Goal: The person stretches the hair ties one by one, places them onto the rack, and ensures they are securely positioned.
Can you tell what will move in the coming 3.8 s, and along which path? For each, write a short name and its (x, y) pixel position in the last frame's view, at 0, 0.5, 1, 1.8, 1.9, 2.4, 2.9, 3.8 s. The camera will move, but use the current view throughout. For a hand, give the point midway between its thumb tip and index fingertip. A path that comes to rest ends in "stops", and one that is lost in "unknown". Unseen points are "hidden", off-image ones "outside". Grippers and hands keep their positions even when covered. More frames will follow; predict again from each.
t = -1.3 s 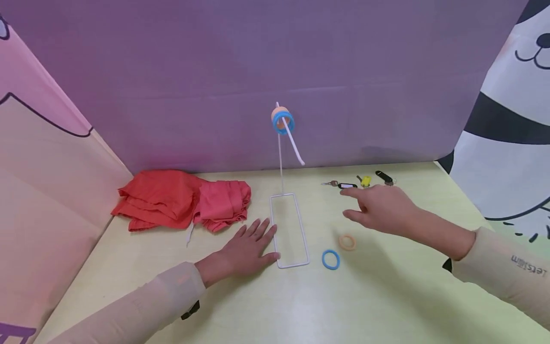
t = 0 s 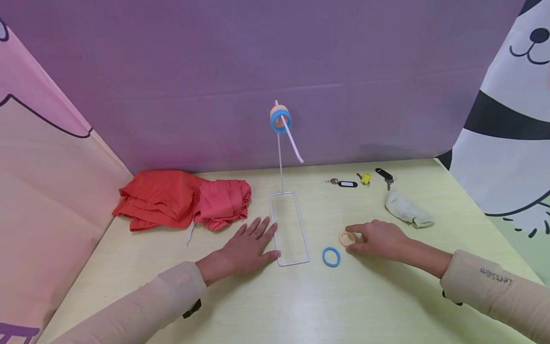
peach hair tie: (346, 239) (346, 238) (346, 237) (344, 216) (343, 206) (338, 178) (310, 170) (294, 139)
right hand: (337, 239) (336, 238) (338, 237) (335, 216) (334, 208) (329, 180) (304, 171) (291, 140)

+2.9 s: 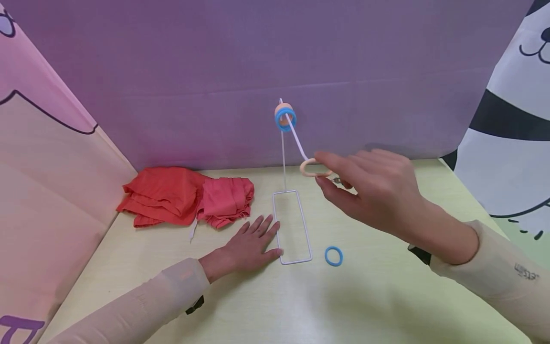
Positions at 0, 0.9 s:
peach hair tie: (315, 168) (299, 138)
right hand: (309, 169) (295, 139)

